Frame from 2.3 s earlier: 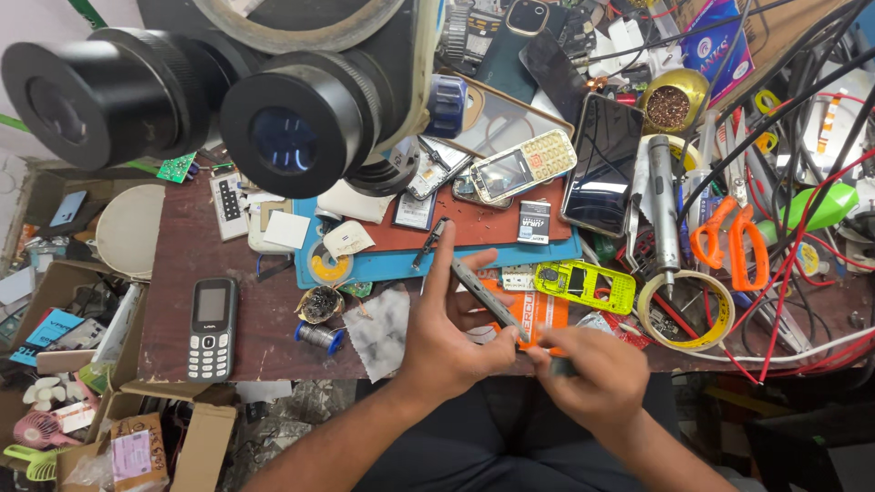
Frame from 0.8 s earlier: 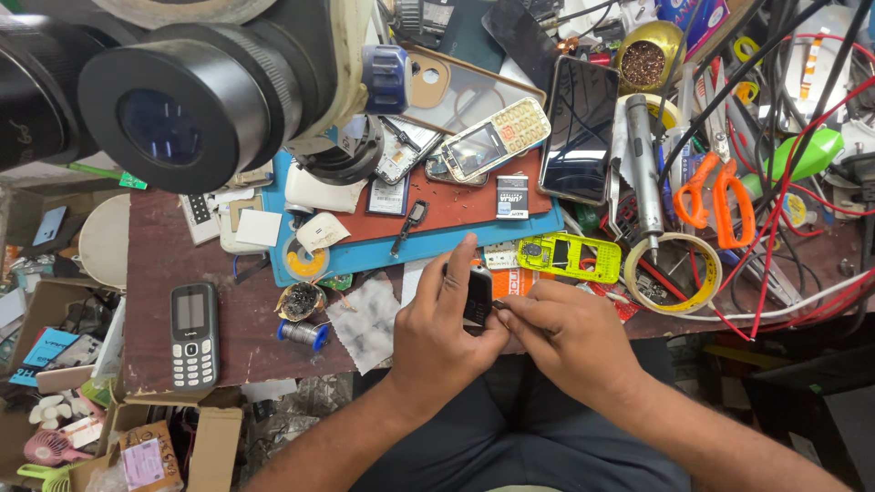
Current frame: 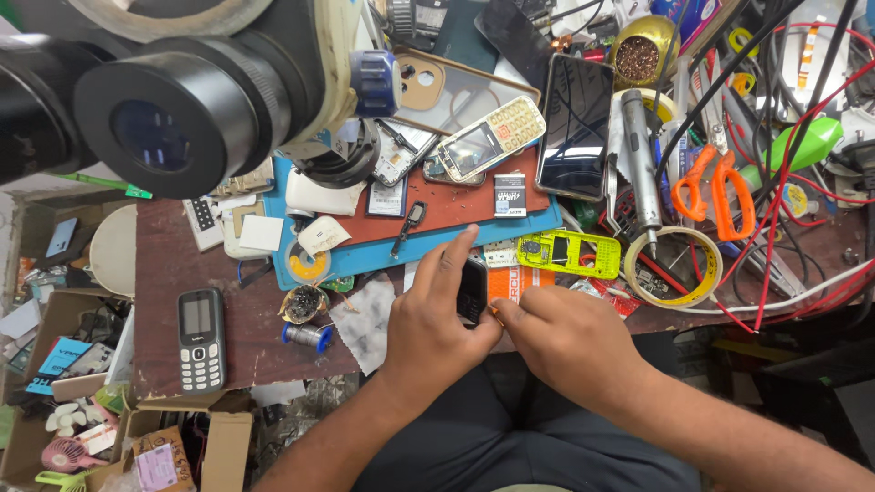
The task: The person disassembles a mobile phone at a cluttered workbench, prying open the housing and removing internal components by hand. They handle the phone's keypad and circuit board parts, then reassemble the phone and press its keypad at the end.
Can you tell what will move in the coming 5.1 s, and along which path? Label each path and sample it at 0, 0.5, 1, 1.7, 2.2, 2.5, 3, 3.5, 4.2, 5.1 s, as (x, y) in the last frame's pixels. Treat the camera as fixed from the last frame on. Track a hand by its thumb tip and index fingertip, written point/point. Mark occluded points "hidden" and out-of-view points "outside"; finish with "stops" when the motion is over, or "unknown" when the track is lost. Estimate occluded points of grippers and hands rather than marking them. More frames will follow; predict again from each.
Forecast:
teal phone body with circuit board and screen: (470, 294) (484, 301) (482, 293) (468, 307) (493, 314) (492, 307) (475, 281) (486, 309) (490, 302) (495, 301)
black phone front housing: (472, 292) (478, 301) (475, 295) (472, 304) (494, 311) (493, 304) (469, 280) (458, 283) (399, 269) (406, 216)
flat metal pry tool: (516, 300) (524, 296) (531, 311) (529, 306) (521, 315) (525, 302) (531, 283) (530, 277) (527, 267) (547, 256)
left hand: (492, 309)/(469, 226) (499, 316)/(468, 231) (482, 312)/(464, 230) (482, 320)/(463, 243) (474, 323)/(478, 271) (477, 322)/(481, 259) (471, 302)/(469, 227) (455, 305)/(471, 241) (423, 259)/(402, 208) (440, 262)/(431, 221)
right hand: (511, 326)/(502, 305) (498, 309)/(492, 284) (505, 328)/(495, 291) (536, 320)/(519, 285) (531, 324)/(524, 306) (524, 316)/(522, 300) (516, 288)/(514, 266) (513, 280)/(501, 271) (514, 277)/(518, 249) (550, 278)/(549, 240)

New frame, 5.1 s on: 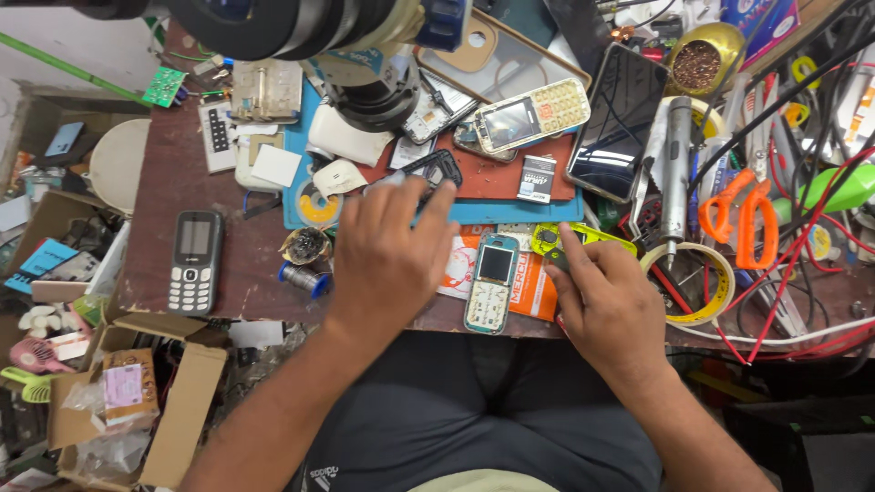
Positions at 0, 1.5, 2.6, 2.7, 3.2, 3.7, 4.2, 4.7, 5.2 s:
teal phone body with circuit board and screen: (492, 283) (490, 281) (495, 287) (495, 288) (495, 286) (462, 288) (434, 257) (427, 258) (419, 259)
white keypad dome sheet: (487, 305) (492, 303) (499, 324) (497, 327) (501, 344) (525, 305) (509, 271) (510, 276) (519, 270)
flat metal pry tool: (554, 249) (586, 247) stops
left hand: (447, 232)/(447, 187) (503, 348)/(503, 254) (475, 353)/(494, 280) (482, 317)/(498, 281) (493, 314)/(496, 285) (457, 303)/(458, 264) (480, 326)/(473, 272) (491, 298)/(493, 272) (501, 301)/(509, 279)
right hand: (553, 271)/(560, 232) (510, 291)/(519, 286) (511, 331)/(512, 322) (514, 337)/(505, 327) (513, 357)/(511, 348) (544, 329)/(533, 316) (517, 321)/(515, 284) (512, 316)/(522, 277) (529, 319)/(534, 285)

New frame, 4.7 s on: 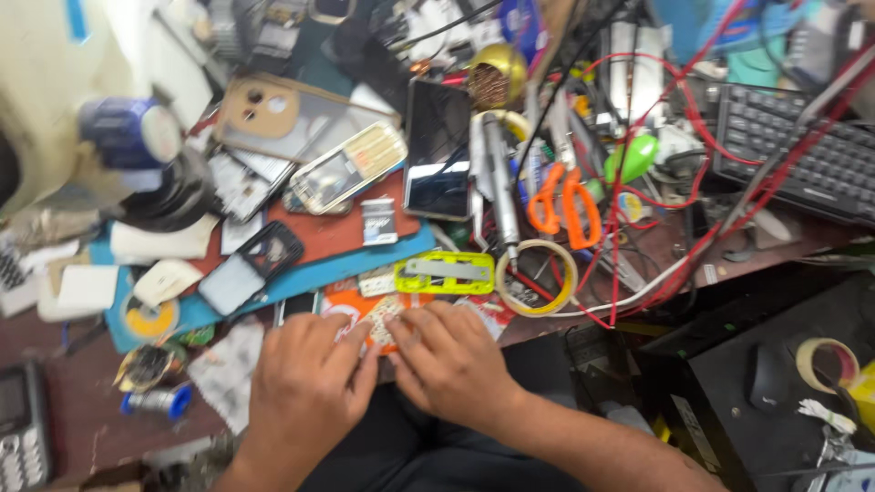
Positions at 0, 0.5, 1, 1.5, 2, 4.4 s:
left hand: (369, 349)/(363, 324) (384, 346)/(385, 323) (383, 333)/(382, 310) (366, 328)/(381, 302) (375, 331)/(375, 321) (385, 333)/(370, 331)
right hand: (398, 357)/(395, 318) (411, 357)/(400, 327) (640, 330)/(653, 256) unknown

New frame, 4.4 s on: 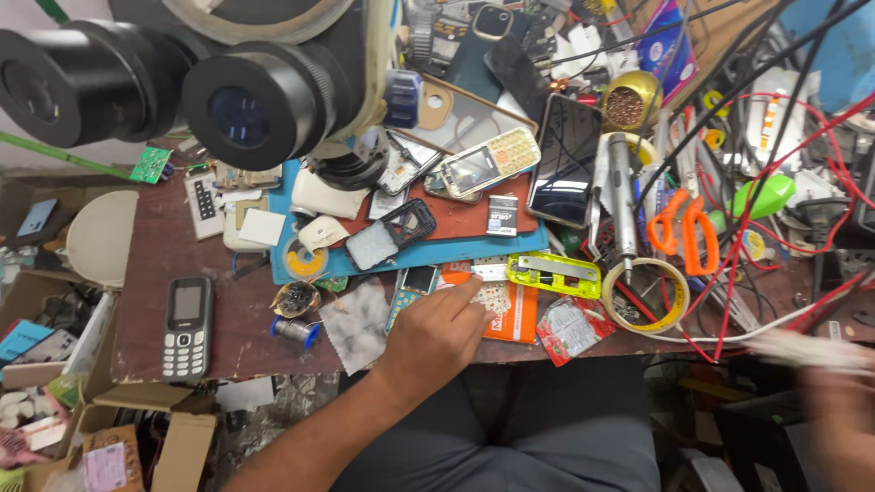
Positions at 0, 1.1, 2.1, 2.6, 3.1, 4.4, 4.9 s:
bundle of cotton swabs: (809, 351) (517, 324) (319, 230) (244, 278) (252, 281) stops
single cotton swab: hidden hidden hidden (616, 310) (503, 298) (482, 305) (502, 322)
green spray bottle with white trigger: (756, 201) (756, 201) (756, 201) (756, 201) (756, 201) (753, 294) (703, 341)
left hand: (490, 319)/(477, 314) (504, 342)/(498, 304) (331, 244)/(312, 220) (253, 257)/(219, 243) (480, 317)/(489, 300) (478, 310)/(486, 316) (510, 322)/(516, 314)
right hand: (746, 372)/(769, 351) (527, 335)/(538, 313) (656, 283)/(651, 251) (583, 308)/(575, 297) (562, 308)/(551, 283) (775, 306)/(737, 279) (698, 363)/(648, 314)

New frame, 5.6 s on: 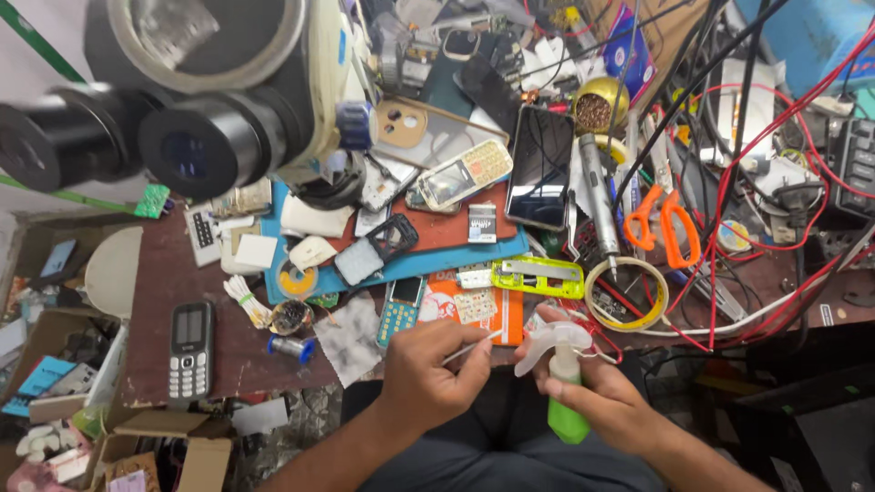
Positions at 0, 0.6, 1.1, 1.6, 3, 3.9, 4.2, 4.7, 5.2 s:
single cotton swab: (473, 347) (484, 359) (492, 362) (481, 263) (489, 264) (484, 273) (485, 274) (472, 272) (468, 261)
green spray bottle with white trigger: (565, 383) (551, 370) (554, 383) (547, 304) (531, 303) (531, 289) (532, 290) (703, 237) (792, 181)
left hand: (487, 345)/(486, 341) (497, 358)/(500, 351) (506, 361)/(511, 351) (482, 272)/(488, 257) (491, 265)/(495, 252) (499, 270)/(497, 254) (501, 272)/(499, 254) (487, 270)/(483, 263) (482, 257)/(477, 252)
right hand: (554, 391)/(538, 332) (537, 388)/(533, 331) (540, 387)/(532, 333) (539, 284)/(528, 238) (547, 274)/(540, 225) (530, 283)/(538, 240) (533, 281)/(541, 240) (718, 202)/(762, 168) (779, 155)/(870, 120)

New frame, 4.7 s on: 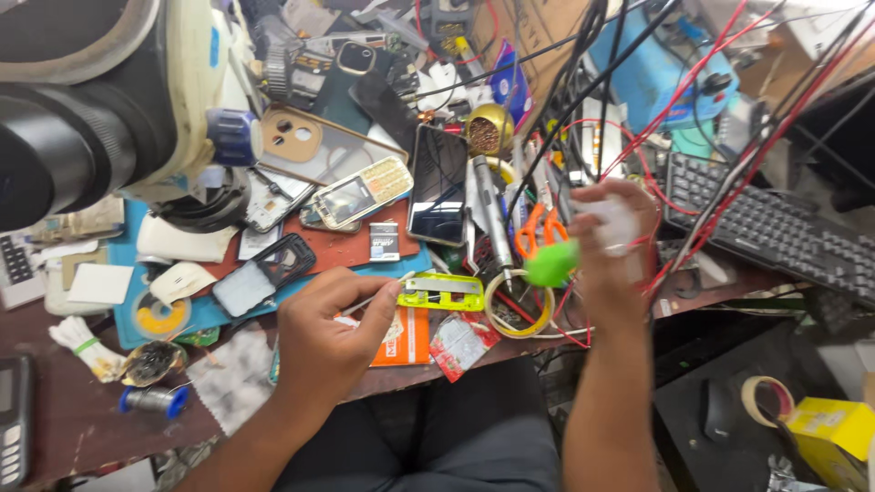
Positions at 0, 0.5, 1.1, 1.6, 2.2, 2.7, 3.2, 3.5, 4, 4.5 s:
single cotton swab: (376, 294) (372, 282) (385, 292) (403, 296) (437, 321) (421, 328) (422, 330) (424, 322) (415, 330) (415, 328)
green spray bottle with white trigger: (577, 250) (636, 202) (604, 223) stops
left hand: (392, 291)/(387, 284) (386, 278)/(380, 272) (395, 286)/(389, 279) (414, 318)/(404, 295) (369, 339)/(365, 343) (370, 336)/(366, 339) (368, 335)/(365, 339) (368, 336)/(368, 337) stops
right hand: (586, 220)/(616, 192) (625, 180)/(681, 156) (496, 275)/(502, 254) (423, 306)/(426, 286) (422, 333)/(418, 320) (412, 334)/(409, 320) (412, 333)/(409, 321) (413, 331)/(409, 318) (407, 335)/(404, 323) (407, 334)/(403, 324)

